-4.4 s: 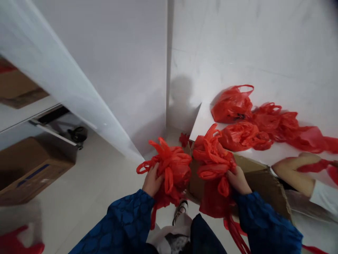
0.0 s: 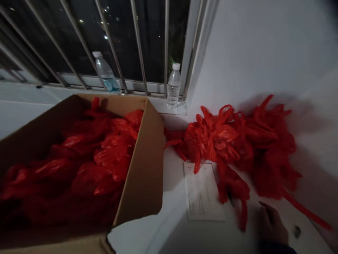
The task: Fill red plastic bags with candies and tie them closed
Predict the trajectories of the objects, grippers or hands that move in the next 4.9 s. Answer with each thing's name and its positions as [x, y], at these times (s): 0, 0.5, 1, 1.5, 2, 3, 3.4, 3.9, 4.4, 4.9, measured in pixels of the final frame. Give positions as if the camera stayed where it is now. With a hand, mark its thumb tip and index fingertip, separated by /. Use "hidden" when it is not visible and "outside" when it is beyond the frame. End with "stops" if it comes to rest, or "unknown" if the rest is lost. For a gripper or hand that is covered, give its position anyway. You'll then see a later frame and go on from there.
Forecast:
red plastic bag with candies: [232, 185] [232, 185] [232, 185] [250, 183] [203, 223] [208, 240] [208, 246] [212, 241] [221, 235] [258, 231]
black pen: hidden [238, 197] [238, 197] [238, 197] [238, 197] [216, 180] [232, 186] [244, 198] stops
right hand: [262, 209]/[261, 204] [263, 214]/[262, 211] [275, 214]/[269, 206] [273, 190]/[265, 184] [229, 194]/[224, 195] [221, 186]/[220, 185] [240, 193]/[239, 193] [231, 226]/[227, 225] [243, 222]/[238, 204] [280, 205]/[266, 199]

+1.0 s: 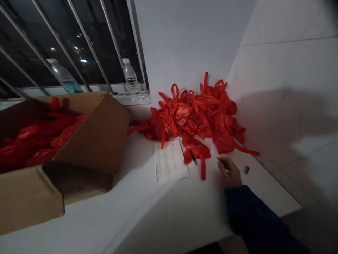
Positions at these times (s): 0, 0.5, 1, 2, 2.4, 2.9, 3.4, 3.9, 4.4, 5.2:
red plastic bag with candies: [196, 150] [201, 145] [162, 186] [162, 195] [159, 196] [158, 188] [163, 180] [178, 160] [168, 163] [157, 170]
black pen: [194, 159] [194, 159] [194, 159] [179, 154] [192, 155] stops
right hand: [219, 162]/[218, 160] [211, 142]/[209, 142] [182, 157]/[182, 161] [183, 157]/[184, 158] [199, 158]/[200, 159] [176, 175]/[175, 177] [183, 168]/[181, 157] [192, 139]/[189, 141] [197, 143]/[196, 143] [164, 165]/[169, 166]

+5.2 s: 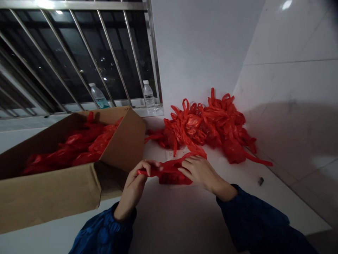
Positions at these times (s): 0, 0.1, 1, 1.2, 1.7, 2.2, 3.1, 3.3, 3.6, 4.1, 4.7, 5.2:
red plastic bag with candies: [175, 171] [176, 172] [180, 183] [179, 181] [178, 182] [177, 179] [177, 179] [177, 180] stops
red and white candy packet: hidden hidden [172, 177] [173, 176] [173, 177] [171, 177] [171, 176] [186, 168] [184, 185] [182, 179] stops
red and white candy packet: hidden hidden hidden hidden hidden hidden hidden [168, 175] [170, 176] [165, 172] [175, 183] [171, 178]
left hand: [149, 174]/[149, 176] [151, 176]/[152, 177] [169, 197]/[167, 173] [168, 178]/[166, 171] [171, 180]/[169, 166] [168, 173]/[167, 176] [162, 170]/[164, 173] [157, 172]/[160, 169] [167, 180]/[171, 173] [161, 170]/[162, 173] [173, 183]/[171, 189] [164, 179]/[164, 174]
right hand: [180, 167]/[184, 170] [182, 172]/[184, 165] [195, 197]/[186, 174] [193, 181]/[188, 167] [178, 170]/[178, 168] [173, 179]/[172, 177] [176, 170]/[180, 178] [191, 168]/[188, 167] [187, 182]/[187, 185] [190, 173]/[188, 171] [178, 176]/[179, 180] [187, 174]/[184, 169]

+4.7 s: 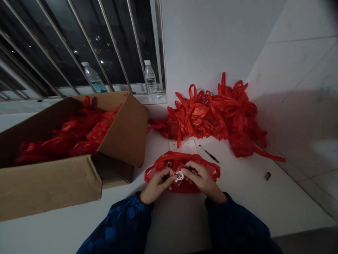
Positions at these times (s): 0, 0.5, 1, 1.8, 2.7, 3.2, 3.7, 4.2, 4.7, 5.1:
red plastic bag with candies: [181, 174] [182, 173] [181, 172] [179, 173] [182, 172] [181, 171] [186, 164] [183, 158] [178, 149] [183, 163]
red and white candy packet: [185, 171] [185, 171] hidden hidden hidden [182, 178] hidden hidden hidden hidden
red and white candy packet: [179, 176] [174, 169] [181, 174] [183, 176] [175, 169] [170, 165] hidden hidden hidden hidden
left hand: [178, 176]/[175, 182] [167, 170]/[167, 165] [174, 170]/[175, 165] [182, 180]/[184, 175] [175, 170]/[170, 157] [155, 181]/[152, 181] [148, 142]/[142, 141] [142, 120]/[135, 109] [142, 123]/[137, 113] [159, 126]/[158, 117]
right hand: [183, 169]/[184, 173] [192, 166]/[188, 161] [194, 169]/[187, 165] [190, 165]/[191, 157] [196, 169]/[196, 155] [215, 172]/[217, 168] [221, 147]/[219, 137] [220, 126]/[220, 110] [220, 121]/[223, 130] [211, 114]/[203, 124]

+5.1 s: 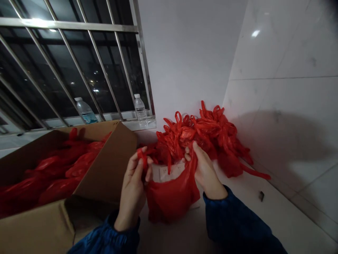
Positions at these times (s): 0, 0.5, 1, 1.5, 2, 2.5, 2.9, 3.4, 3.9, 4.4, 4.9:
red plastic bag with candies: [170, 198] [170, 202] [172, 201] [167, 201] [169, 187] [173, 192] [173, 192] [175, 193] stops
left hand: [146, 159]/[145, 149] [173, 172]/[162, 163] [168, 169]/[169, 161] [166, 170]/[170, 166] [136, 159]/[134, 151] [163, 182]/[156, 175] [170, 190]/[169, 184] [171, 191]/[170, 190] stops
right hand: [193, 142]/[189, 151] [174, 155]/[164, 154] [177, 169]/[170, 170] [173, 172]/[181, 174] [194, 177]/[210, 181] [193, 181]/[186, 165] [175, 193]/[176, 173] [175, 195]/[176, 177] [175, 194]/[177, 180] stops

